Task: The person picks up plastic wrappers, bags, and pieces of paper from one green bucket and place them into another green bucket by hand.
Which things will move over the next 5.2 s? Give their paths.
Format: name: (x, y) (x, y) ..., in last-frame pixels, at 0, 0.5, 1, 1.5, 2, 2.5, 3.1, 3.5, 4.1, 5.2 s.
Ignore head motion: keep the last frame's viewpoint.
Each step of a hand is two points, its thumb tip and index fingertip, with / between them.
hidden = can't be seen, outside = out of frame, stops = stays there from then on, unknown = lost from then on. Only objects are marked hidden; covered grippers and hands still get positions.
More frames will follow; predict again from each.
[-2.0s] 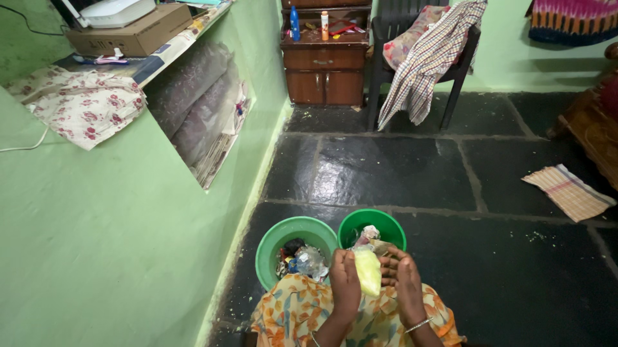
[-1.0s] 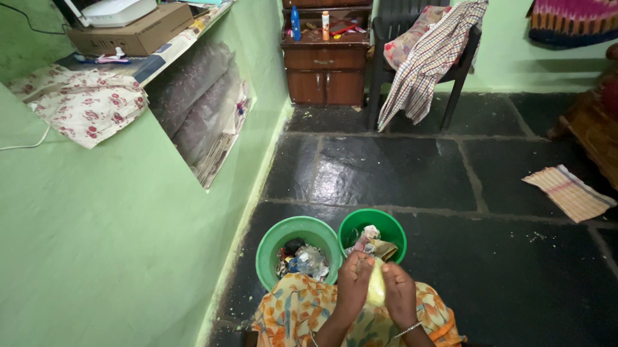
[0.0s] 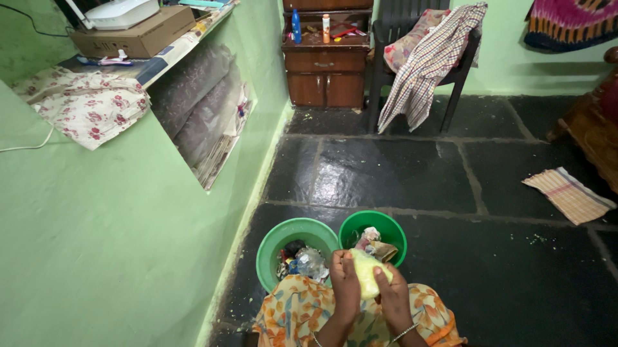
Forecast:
yellow plastic bag: (368, 273) (382, 266) (384, 274) (376, 268) (377, 269) (374, 267) (381, 265) (380, 270) (382, 273) (379, 281)
left hand: (349, 253)/(354, 255) (386, 279)/(374, 259) (382, 281)/(383, 258) (371, 268)/(370, 257) (370, 272)/(371, 254) (366, 265)/(361, 252) (384, 272)/(374, 254) (370, 262)/(371, 261) (369, 262)/(373, 266) (366, 257)/(376, 268)
right hand: (377, 268)/(370, 268) (393, 261)/(386, 262) (405, 257)/(387, 265) (388, 261)/(382, 251) (380, 271)/(382, 256) (374, 286)/(378, 246) (387, 265)/(389, 260) (387, 264)/(385, 263) (401, 260)/(383, 262) (393, 261)/(380, 268)

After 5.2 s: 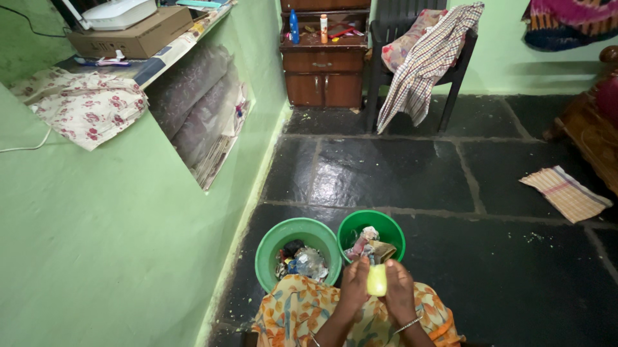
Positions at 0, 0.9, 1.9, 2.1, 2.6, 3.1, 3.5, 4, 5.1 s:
yellow plastic bag: (377, 280) (378, 279) (376, 278) (374, 268) (385, 266) (381, 270) (369, 274) stops
left hand: (364, 256)/(375, 267) (364, 258)/(372, 267) (359, 257)/(372, 268) (353, 255)/(365, 247) (378, 264)/(382, 266) (373, 262)/(371, 258) (359, 255)/(362, 261) (347, 255)/(355, 262) (351, 256)/(355, 260)
right hand: (391, 260)/(378, 267) (374, 266)/(377, 267) (395, 262)/(381, 264) (395, 264)/(383, 254) (388, 262)/(384, 258) (383, 264)/(376, 258) (382, 271)/(371, 262) (362, 279)/(361, 269) (367, 275)/(366, 275)

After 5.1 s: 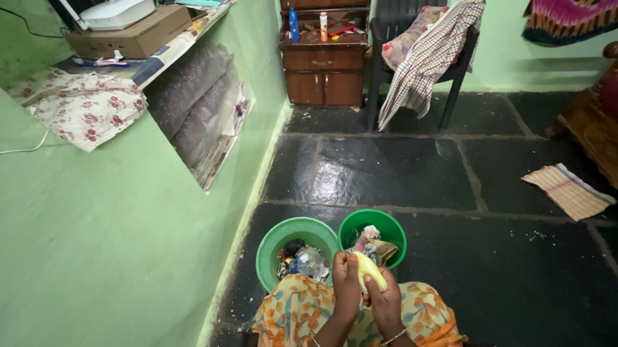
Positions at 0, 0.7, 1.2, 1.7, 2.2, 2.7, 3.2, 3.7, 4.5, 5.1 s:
yellow plastic bag: (368, 271) (370, 273) (375, 276) (375, 267) (377, 268) (371, 272) (408, 247) (386, 244) stops
left hand: (351, 256)/(355, 260) (360, 256)/(363, 258) (359, 258)/(368, 262) (354, 256)/(363, 258) (371, 270)/(368, 253) (366, 272)/(362, 264) (330, 251)/(331, 254) (346, 254)/(344, 253) (355, 243)/(356, 240) (364, 266)/(362, 260)
right hand: (368, 275)/(366, 276) (375, 271)/(368, 273) (386, 269)/(372, 274) (394, 265)/(376, 267) (381, 271)/(379, 265) (376, 271)/(373, 267) (406, 238)/(408, 237) (397, 243)/(417, 239) (354, 266)/(351, 262) (306, 280)/(294, 273)

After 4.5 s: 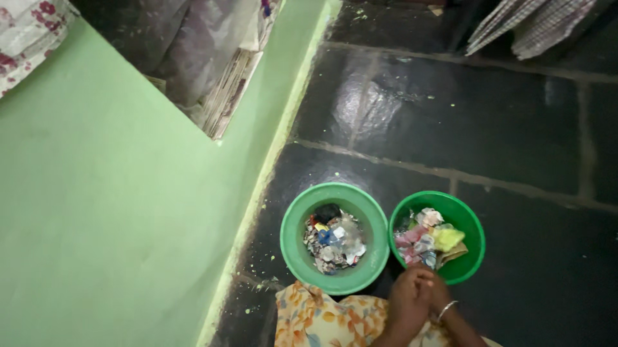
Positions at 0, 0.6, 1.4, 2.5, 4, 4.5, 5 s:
clear plastic wrapper with white label: (346, 236) (346, 236) (354, 232) (400, 281) (414, 303) (430, 314) (432, 313)
left hand: (427, 282)/(428, 276) (423, 288)/(421, 278) (400, 263)/(401, 253) (385, 291)/(379, 279) (407, 322)/(399, 298) (417, 334)/(415, 310) (415, 325)/(418, 316)
right hand: (406, 278)/(403, 271) (339, 269)/(325, 255) (373, 234)/(362, 224) (442, 346)/(440, 330) (440, 334)/(438, 322) (444, 340)/(435, 323) (443, 337)/(440, 326)

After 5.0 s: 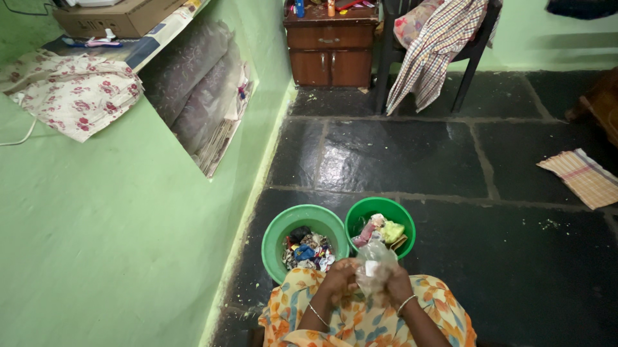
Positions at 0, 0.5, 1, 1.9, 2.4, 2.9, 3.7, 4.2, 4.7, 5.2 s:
clear plastic wrapper with white label: (375, 266) (365, 257) (373, 265) (354, 252) (364, 263) (363, 268) (361, 276) (367, 273) stops
left hand: (357, 264)/(360, 262) (346, 260)/(346, 254) (363, 275)/(362, 263) (347, 257)/(345, 250) (363, 270)/(360, 259) (358, 270)/(357, 259) (353, 270)/(354, 267) (358, 265)/(357, 257) (359, 275)/(359, 264) (365, 278)/(360, 268)
right hand: (377, 269)/(376, 265) (387, 262)/(388, 261) (383, 264)/(380, 260) (372, 271)/(373, 259) (371, 270)/(377, 249) (371, 272)/(373, 256) (375, 269)/(370, 270) (378, 271)/(379, 258) (376, 266)/(382, 249) (368, 274)/(371, 265)

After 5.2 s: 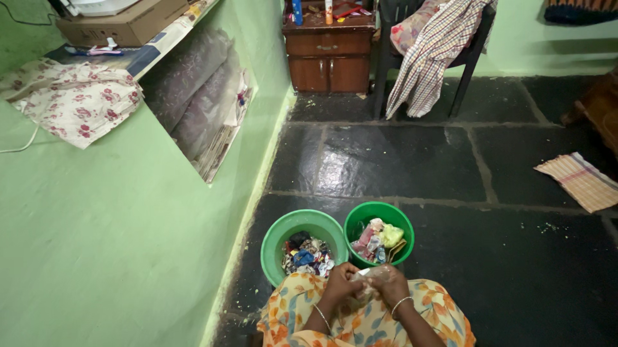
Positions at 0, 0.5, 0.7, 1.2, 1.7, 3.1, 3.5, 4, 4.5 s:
clear plastic wrapper with white label: (371, 278) (369, 281) (369, 280) (371, 279) (352, 282) (361, 278) (359, 285) stops
left hand: (366, 284)/(360, 274) (362, 280)/(359, 277) (361, 278)/(357, 276) (369, 285)/(364, 274) (346, 279)/(349, 264) (359, 270)/(358, 273) (360, 274)/(358, 273) (356, 270)/(356, 272) (360, 271)/(358, 267)
right hand: (369, 280)/(372, 271) (366, 280)/(369, 274) (368, 276)/(373, 269) (376, 275)/(379, 270) (355, 304)/(352, 275) (363, 278)/(366, 276) (361, 282)/(363, 280) stops

